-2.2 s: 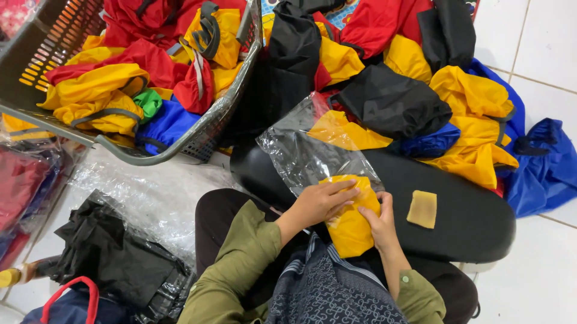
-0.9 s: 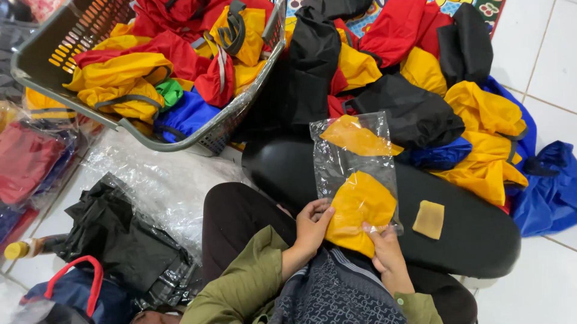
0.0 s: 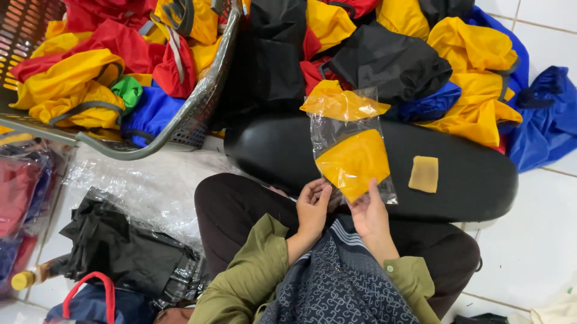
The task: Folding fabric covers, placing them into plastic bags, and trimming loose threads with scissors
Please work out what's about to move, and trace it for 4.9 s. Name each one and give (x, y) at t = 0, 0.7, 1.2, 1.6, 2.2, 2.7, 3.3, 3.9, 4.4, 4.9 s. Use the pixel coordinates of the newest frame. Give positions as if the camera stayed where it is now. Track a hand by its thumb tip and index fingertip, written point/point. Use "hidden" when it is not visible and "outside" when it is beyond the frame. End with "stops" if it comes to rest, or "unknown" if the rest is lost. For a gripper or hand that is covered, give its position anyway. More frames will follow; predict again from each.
folded yellow fabric cover: (354, 164) (337, 127) (362, 100) (340, 133) (340, 135) (346, 152) (343, 161) (342, 158) (342, 152) (343, 157)
clear plastic bag: (350, 148) (339, 142) (372, 136) (335, 158) (333, 160) (345, 167) (345, 155) (342, 151) stops
left hand: (332, 187)/(324, 180) (341, 205)/(334, 191) (323, 190)/(306, 166) (288, 166)/(309, 145) (303, 162)/(305, 163) (319, 179)/(322, 177) (316, 167)/(301, 148) (358, 174)/(364, 156) (346, 162)/(350, 141) (326, 151)/(300, 118)
right hand: (373, 174)/(364, 174) (361, 151)/(348, 148) (358, 155)/(378, 120) (329, 241)/(313, 234) (354, 183)/(353, 171) (376, 182)/(369, 179) (372, 164)/(370, 173) (374, 162)/(382, 153) (349, 153)/(363, 128) (349, 157)/(390, 124)

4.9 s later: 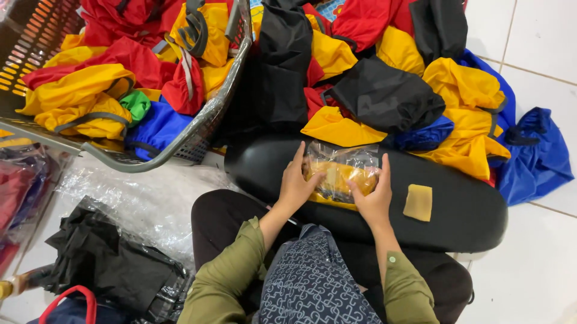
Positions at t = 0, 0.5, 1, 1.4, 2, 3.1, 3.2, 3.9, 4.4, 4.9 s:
folded yellow fabric cover: (341, 183) (348, 174) (339, 187) (342, 187) (343, 189) (342, 181) (344, 177) (350, 194) stops
clear plastic bag: (341, 175) (344, 182) (339, 189) (343, 188) (343, 189) (342, 181) (344, 176) (351, 194) stops
black plastic mailer bag: (117, 259) (117, 259) (117, 259) (117, 259) (117, 259) (117, 259) (117, 259) (117, 259) (119, 260) (234, 204)
left hand: (324, 175)/(300, 142) (327, 183)/(328, 179) (315, 192)/(312, 194) (328, 193)/(339, 179) (345, 190)/(351, 169) (342, 180)/(342, 162) (336, 176)/(333, 158) (160, 254)/(136, 249) (148, 274)/(147, 271) (260, 206)/(263, 197)
right hand: (346, 183)/(387, 154) (369, 195)/(366, 198) (367, 203)/(358, 214) (360, 196)/(359, 210) (361, 186)/(367, 177) (341, 201)/(360, 180) (344, 211)/(377, 198) (350, 195)/(355, 185) stops

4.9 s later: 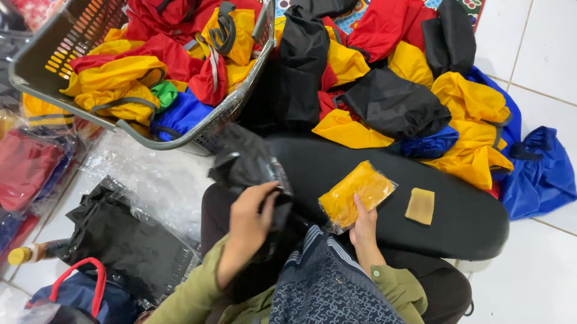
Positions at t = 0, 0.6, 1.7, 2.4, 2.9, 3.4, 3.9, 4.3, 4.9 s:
folded yellow fabric cover: (356, 194) (369, 197) (354, 229) (357, 217) (362, 218) hidden hidden hidden hidden
clear plastic bag: (356, 195) (369, 198) (354, 231) (356, 218) (362, 219) hidden hidden hidden hidden
black plastic mailer bag: (252, 178) (307, 147) (332, 152) (324, 151) (335, 151) (352, 159) (359, 168) (365, 180) (368, 179)
left hand: (272, 192)/(276, 183) (325, 176)/(330, 174) (352, 203)/(365, 197) (349, 198)/(366, 186) (352, 204)/(369, 193) (361, 217)/(376, 210) (361, 223)/(376, 220) (337, 210)/(362, 198) (350, 217)/(350, 219)
right hand: (356, 195)/(361, 190) (364, 198)/(374, 193) (352, 216)/(353, 198) (354, 220)/(360, 201) (359, 217)/(367, 206) (371, 222)/(372, 215) (366, 222)/(365, 213) (368, 249)/(366, 238) (352, 233)/(354, 225)

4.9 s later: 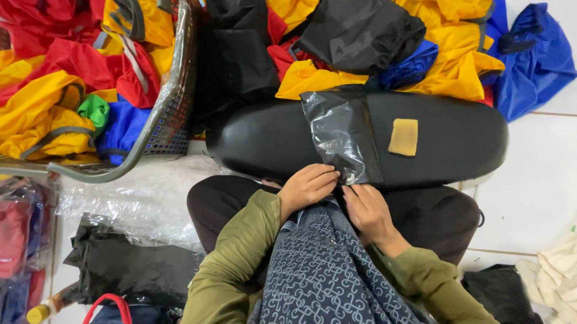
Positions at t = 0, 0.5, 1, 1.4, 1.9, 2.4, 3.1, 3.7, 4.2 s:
black plastic mailer bag: (341, 137) (320, 129) (317, 132) (317, 142) (317, 136) (318, 136) (322, 129) (316, 122) (317, 124)
left hand: (335, 179)/(336, 181) (311, 170)/(315, 158) (311, 166)/(327, 152) (303, 180)/(316, 165) (294, 147)/(297, 152) (286, 135)/(293, 147) (331, 138)/(325, 110) (326, 139)/(319, 110) (326, 138)/(319, 110)
right hand: (343, 192)/(343, 184) (348, 187)/(342, 180) (353, 152)/(338, 143) (354, 176)/(336, 168) (349, 133)/(348, 146) (353, 135)/(350, 143) (343, 129)/(349, 121) (309, 141)/(313, 107) (310, 138)/(311, 107)

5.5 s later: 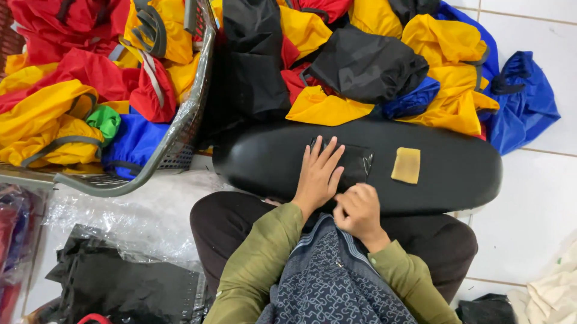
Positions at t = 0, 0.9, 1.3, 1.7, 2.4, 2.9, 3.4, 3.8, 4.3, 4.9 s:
black plastic mailer bag: (344, 164) (335, 159) (338, 161) (337, 163) (368, 160) (515, 307) (509, 321) stops
black elastic-edged fabric cover: (368, 65) (368, 65) (368, 65) (368, 65) (368, 65) (368, 65) (368, 65) (368, 65) (368, 65) outside
crumpled yellow fabric cover: (304, 31) (304, 31) (304, 31) (304, 31) (304, 31) (304, 31) (304, 31) (304, 31) (297, 31) (402, 8)
red fabric cover: (294, 80) (294, 80) (294, 80) (294, 80) (294, 80) (294, 80) (294, 80) (294, 80) (332, 72) (372, 63)
yellow fabric cover with black loop: (326, 108) (326, 108) (326, 108) (326, 108) (326, 108) (326, 108) (326, 108) (326, 108) (306, 85) (303, 86)
left hand: (342, 168)/(344, 147) (345, 165)/(340, 140) (347, 166)/(341, 140) (345, 165)/(339, 140) (342, 182)/(306, 151) (338, 180)/(339, 163) (313, 149)/(315, 137) (305, 110)/(279, 79) (283, 89)/(289, 80) (260, 78)/(262, 61)
right hand: (338, 199)/(337, 198) (330, 160)/(342, 132) (336, 169)/(349, 143) (334, 167)/(347, 141) (393, 174)/(405, 160) (541, 315)/outside (421, 172)/(420, 164) (330, 58)/(341, 31) (319, 66)/(313, 57) (435, 53)/(433, 44)

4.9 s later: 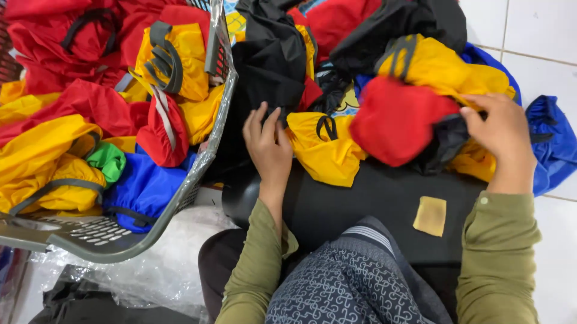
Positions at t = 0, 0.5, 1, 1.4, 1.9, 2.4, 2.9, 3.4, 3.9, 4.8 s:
black elastic-edged fabric cover: (401, 31) (407, 36) (435, 41) (320, 176) (366, 204) (370, 199) (377, 192) (409, 242) (385, 233) (371, 274)
small yellow sponge pad: (430, 216) (430, 216) (430, 216) (430, 216) (430, 216) (419, 222) (407, 228) (527, 275) (426, 248) (444, 258)
crumpled yellow fabric cover: (437, 70) (352, 66) (332, 80) stops
red fabric cover: (398, 119) (342, 119) stops
yellow fabric cover with black loop: (326, 147) (323, 145) (310, 158) stops
left hand: (277, 127)/(280, 111) (315, 135)/(314, 123) (320, 133)/(296, 106) (311, 166)/(285, 139) (256, 205)/(247, 188) (351, 237)/(352, 182) (325, 187)/(317, 174) (288, 196)/(278, 178) (311, 202)/(318, 194) (368, 246)/(370, 258)
right hand: (464, 109)/(461, 98) (418, 29)/(425, 26) (458, 58)/(482, 38) (428, 194)/(414, 157) (445, 207)/(494, 174) (412, 228)/(441, 201) (403, 225)/(425, 201) (482, 244)/(530, 242) (414, 233)/(423, 225) (419, 249)/(416, 263)

